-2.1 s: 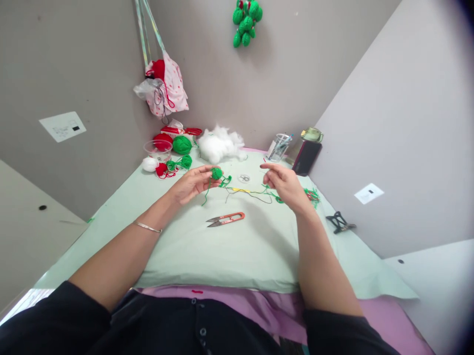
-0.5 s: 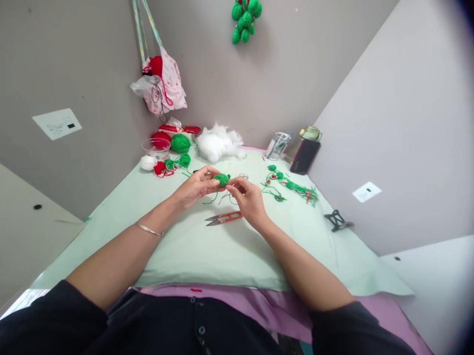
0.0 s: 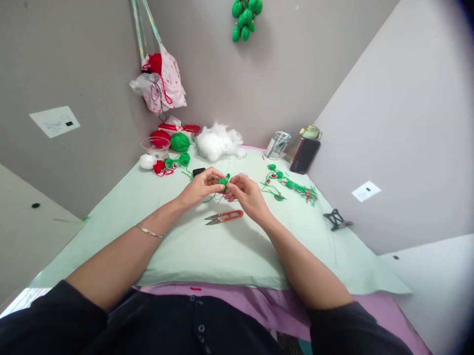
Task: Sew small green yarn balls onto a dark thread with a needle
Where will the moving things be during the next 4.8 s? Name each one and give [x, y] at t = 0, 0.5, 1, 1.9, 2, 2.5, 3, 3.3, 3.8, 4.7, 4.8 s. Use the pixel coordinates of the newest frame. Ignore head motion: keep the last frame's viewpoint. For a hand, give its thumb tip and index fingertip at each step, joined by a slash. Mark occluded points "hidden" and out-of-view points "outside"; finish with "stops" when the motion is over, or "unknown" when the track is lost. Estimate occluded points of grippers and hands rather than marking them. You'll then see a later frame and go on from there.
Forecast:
needle with dark thread: [227, 184] [316, 156] [238, 176] [267, 167] [261, 167] [233, 183] [233, 184] [234, 184] [230, 185] [234, 191] [234, 192]
right hand: [227, 184]/[231, 187] [316, 153]/[310, 164] [242, 177]/[239, 178] [269, 168]/[266, 155] [264, 170]/[260, 161] [239, 182]/[234, 185] [239, 184]/[235, 188] [240, 184]/[236, 189] [234, 186]/[232, 187] [235, 193]/[235, 193] [235, 194]/[236, 194]

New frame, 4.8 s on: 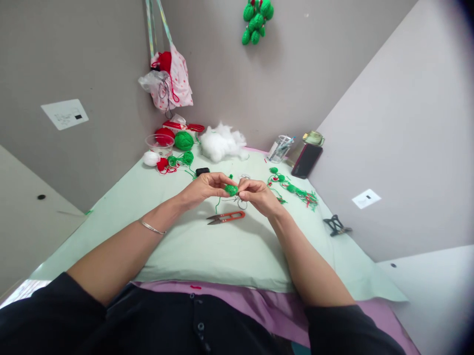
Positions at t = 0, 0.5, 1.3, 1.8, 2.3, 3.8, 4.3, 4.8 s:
small green yarn ball: [231, 190] [231, 181] [233, 195] [233, 189] [231, 190] [182, 153] [213, 171] [182, 157]
needle with dark thread: [238, 192] [238, 183] [235, 188] [237, 184] [235, 182] [381, 173] [291, 157] [386, 169]
left hand: [232, 195]/[235, 186] [235, 189]/[233, 185] [224, 171]/[223, 172] [234, 191]/[235, 185] [232, 197]/[233, 185] [187, 156]/[178, 152] [221, 172]/[220, 164] [185, 163]/[185, 154]
right hand: [239, 194]/[240, 195] [239, 183]/[240, 185] [238, 191]/[237, 191] [240, 184]/[237, 185] [241, 183]/[235, 184] [375, 173]/[376, 174] [292, 159]/[293, 160] [376, 174]/[378, 170]

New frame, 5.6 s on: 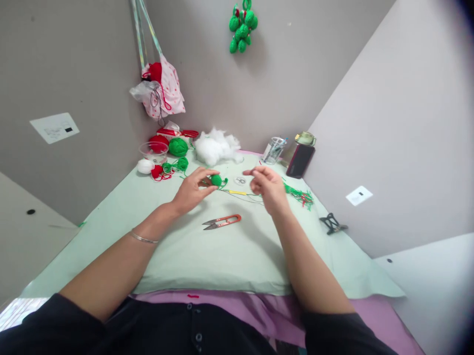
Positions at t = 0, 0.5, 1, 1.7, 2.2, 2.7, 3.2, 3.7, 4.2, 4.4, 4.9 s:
needle with dark thread: [252, 174] [236, 179] [229, 186] [227, 192] stops
right hand: [254, 171]/[255, 173] [238, 180]/[239, 182] [232, 186]/[232, 188] [234, 196]/[226, 194] [224, 192]/[225, 195] [223, 193]/[224, 195] [224, 191]/[225, 194] [223, 193]/[219, 190] [224, 194]/[221, 191] [223, 193]/[222, 193] [226, 190]/[230, 191]

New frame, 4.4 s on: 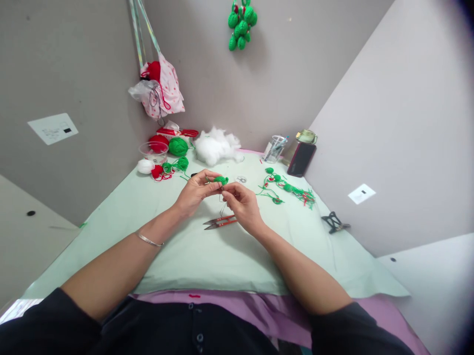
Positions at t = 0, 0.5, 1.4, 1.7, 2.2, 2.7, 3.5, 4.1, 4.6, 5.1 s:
small green yarn ball: [220, 181] [221, 185] [222, 192] [221, 187] [220, 183] [221, 187] [210, 179] [211, 181] [220, 185] [221, 191]
needle with dark thread: [222, 190] [226, 189] [232, 188] [233, 186] [228, 190] [229, 186] [292, 159] [236, 183] [228, 187] [226, 194]
left hand: [222, 183]/[220, 178] [225, 190]/[223, 183] [222, 198]/[221, 189] [220, 193]/[222, 183] [223, 189]/[221, 178] [227, 193]/[225, 184] [212, 185]/[212, 175] [214, 187]/[214, 179] [225, 191]/[221, 182] [224, 196]/[223, 190]
right hand: [223, 193]/[222, 193] [226, 189]/[230, 190] [234, 188]/[235, 190] [236, 187]/[236, 190] [229, 192]/[230, 194] [232, 186]/[230, 188] [301, 159]/[300, 158] [244, 184]/[237, 191] [230, 186]/[230, 190] [225, 196]/[228, 197]

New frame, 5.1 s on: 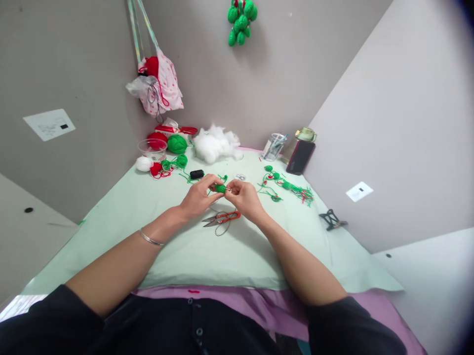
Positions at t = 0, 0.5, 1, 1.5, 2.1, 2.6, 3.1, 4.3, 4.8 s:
needle with dark thread: [225, 191] [236, 177] [225, 186] [221, 188] [220, 188] [237, 179] [233, 183] [224, 188] [224, 188]
left hand: [223, 194]/[223, 187] [222, 188]/[221, 177] [225, 193]/[224, 183] [219, 186]/[222, 175] [219, 188]/[223, 179] [221, 187]/[221, 174] [220, 180]/[220, 174] [221, 184]/[218, 178] [221, 185]/[218, 178]
right hand: [225, 194]/[227, 195] [238, 178]/[238, 179] [224, 184]/[228, 191] [221, 188]/[222, 191] [221, 188]/[218, 193] [242, 176]/[234, 178] [233, 184]/[233, 184] [225, 189]/[225, 194] [225, 189]/[225, 194]

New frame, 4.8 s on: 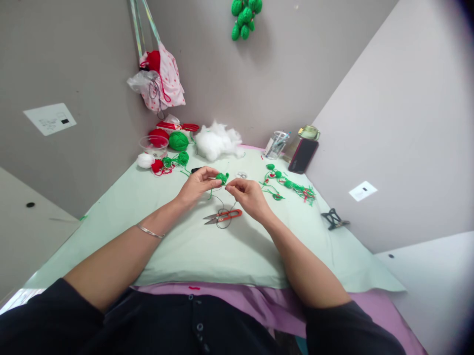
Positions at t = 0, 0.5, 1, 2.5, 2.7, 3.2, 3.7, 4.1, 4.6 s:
needle with dark thread: [225, 185] [224, 183] [224, 183] [225, 184] [225, 185] [227, 184] [364, 160] [228, 184] [282, 156]
left hand: [223, 182]/[219, 175] [222, 178]/[218, 176] [221, 177]/[216, 175] [223, 180]/[217, 178] [224, 182]/[217, 179] [228, 190]/[224, 184] [223, 183]/[221, 178] stops
right hand: [227, 187]/[226, 192] [226, 184]/[224, 188] [227, 184]/[223, 186] [226, 185]/[226, 190] [225, 185]/[228, 191] [228, 185]/[228, 187] [358, 156]/[363, 158] [228, 186]/[227, 185] [285, 155]/[283, 160]

